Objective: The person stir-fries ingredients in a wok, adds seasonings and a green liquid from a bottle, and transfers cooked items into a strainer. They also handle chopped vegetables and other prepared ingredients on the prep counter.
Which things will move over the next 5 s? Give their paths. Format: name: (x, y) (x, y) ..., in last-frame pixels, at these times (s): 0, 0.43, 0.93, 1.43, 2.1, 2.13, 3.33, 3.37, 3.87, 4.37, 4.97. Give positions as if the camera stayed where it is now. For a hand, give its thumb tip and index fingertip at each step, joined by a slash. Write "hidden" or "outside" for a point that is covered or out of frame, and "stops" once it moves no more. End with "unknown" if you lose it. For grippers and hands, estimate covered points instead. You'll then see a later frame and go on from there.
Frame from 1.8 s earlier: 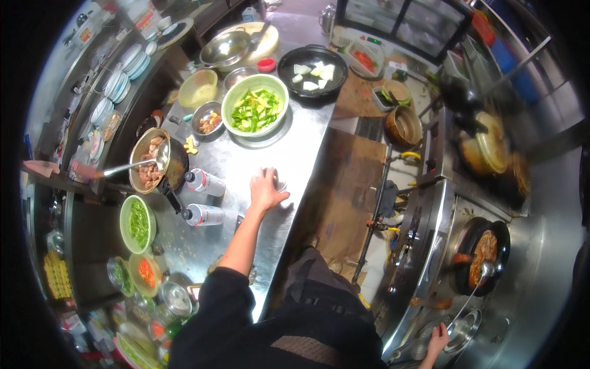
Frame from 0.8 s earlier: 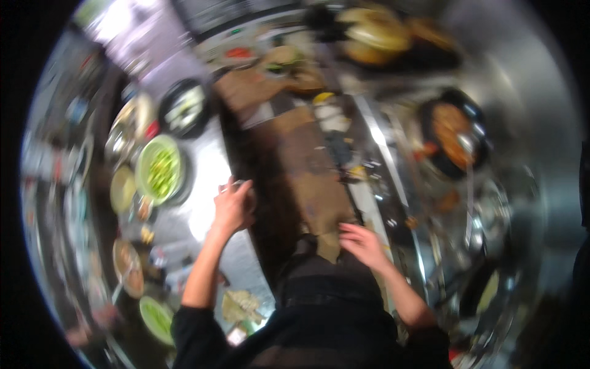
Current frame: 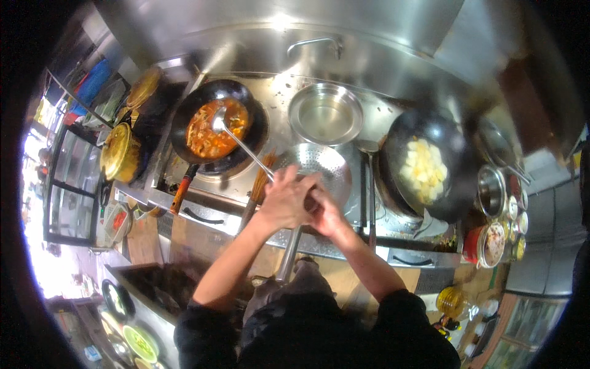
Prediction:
small clear plastic bowl: (310, 199) (317, 178) (324, 168) (354, 166) (119, 231) (117, 235) (78, 234) (78, 234) (77, 230) (72, 199) (74, 175)
white basket of chopped light greens: hidden hidden hidden hidden (104, 110) (104, 110) (104, 110) (104, 110) (104, 110) (112, 109) (116, 121)
left hand: (310, 223)/(317, 177) (269, 265)/(249, 227) (256, 294)/(232, 267) (226, 294)/(208, 270) (126, 263)/(130, 254) (121, 260)/(126, 252) (75, 241)/(78, 240) (75, 242)/(78, 240) (74, 237)/(76, 234) (69, 204)/(71, 201) (70, 178)/(73, 177)
right hand: (314, 190)/(304, 179) (324, 175)/(324, 166) (321, 180)/(315, 160) (347, 171)/(347, 148) (113, 218)/(118, 218) (111, 222)/(116, 224) (103, 211)/(109, 209) (104, 215)/(110, 213) (104, 197)/(108, 193) (111, 119)/(112, 111) (117, 125)/(118, 117)

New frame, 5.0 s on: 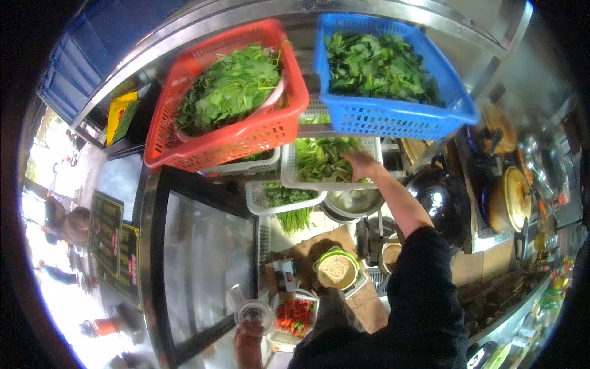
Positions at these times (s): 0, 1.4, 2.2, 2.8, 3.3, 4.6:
small clear plastic bowl: (254, 316) (259, 271) (386, 338) (475, 324) (486, 334) (523, 284)
handful of chopped greens: hidden (330, 172) (388, 348) (480, 326) (490, 335) (523, 283)
left hand: (242, 328)/(250, 320) (251, 285)/(250, 278) (373, 350)/(373, 335) (474, 326)/(480, 312) (489, 332)/(494, 324) (521, 276)/(520, 276)
right hand: (350, 169)/(343, 153) (353, 178)/(340, 173) (389, 353)/(394, 339) (484, 334)/(488, 332) (493, 341)/(492, 341) (527, 285)/(528, 282)

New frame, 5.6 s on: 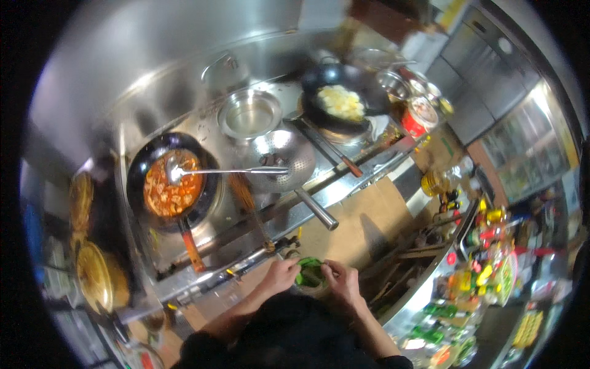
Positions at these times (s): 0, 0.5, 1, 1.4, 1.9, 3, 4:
small clear plastic bowl: (311, 276) (286, 272) (312, 356) outside (338, 361) outside outside
handful of chopped greens: (310, 274) (286, 269) (310, 353) outside (337, 358) outside outside
left hand: (299, 266)/(301, 258) (278, 274)/(280, 274) (316, 357)/(307, 358) outside (345, 345)/(344, 348) outside outside/(319, 367)
right hand: (326, 266)/(327, 262) (286, 242)/(281, 242) (289, 345)/(285, 347) outside outside outside outside

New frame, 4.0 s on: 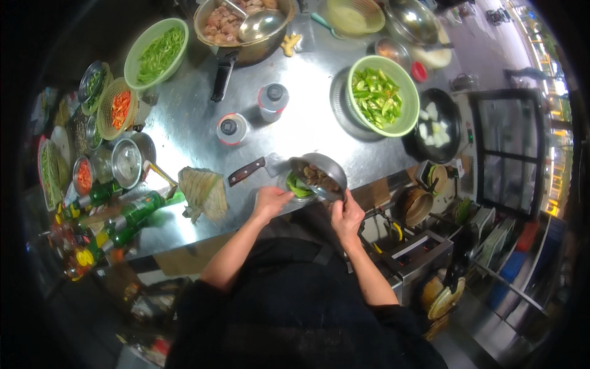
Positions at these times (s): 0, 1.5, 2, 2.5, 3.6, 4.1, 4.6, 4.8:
small clear plastic bowl: (301, 184) (299, 176) (332, 181) (357, 245) (297, 350) outside outside outside
large perforated steel strainer: hidden hidden hidden hidden (283, 349) outside outside outside
small steel bowl: (319, 176) (350, 158) (357, 153) stops
handful of chopped greens: (299, 185) (304, 169) (326, 187) (364, 242) (301, 350) outside outside hidden
dark reddish-brown cubes: hidden hidden hidden hidden (287, 354) outside outside outside
sliced cured meat pieces: (318, 178) (302, 179) (334, 184) (363, 257) (295, 357) outside outside outside
left hand: (292, 193)/(288, 199) (282, 189)/(282, 191) (308, 187)/(307, 190) (331, 234)/(328, 236) (297, 341)/(296, 341) (306, 365)/(303, 365) (292, 368)/(291, 366) (290, 365)/(289, 363)
right hand: (342, 199)/(343, 186) (355, 178)/(349, 182) (332, 188)/(330, 172) (338, 267)/(340, 255) (267, 339)/(266, 333) (233, 359)/(239, 361) outside outside

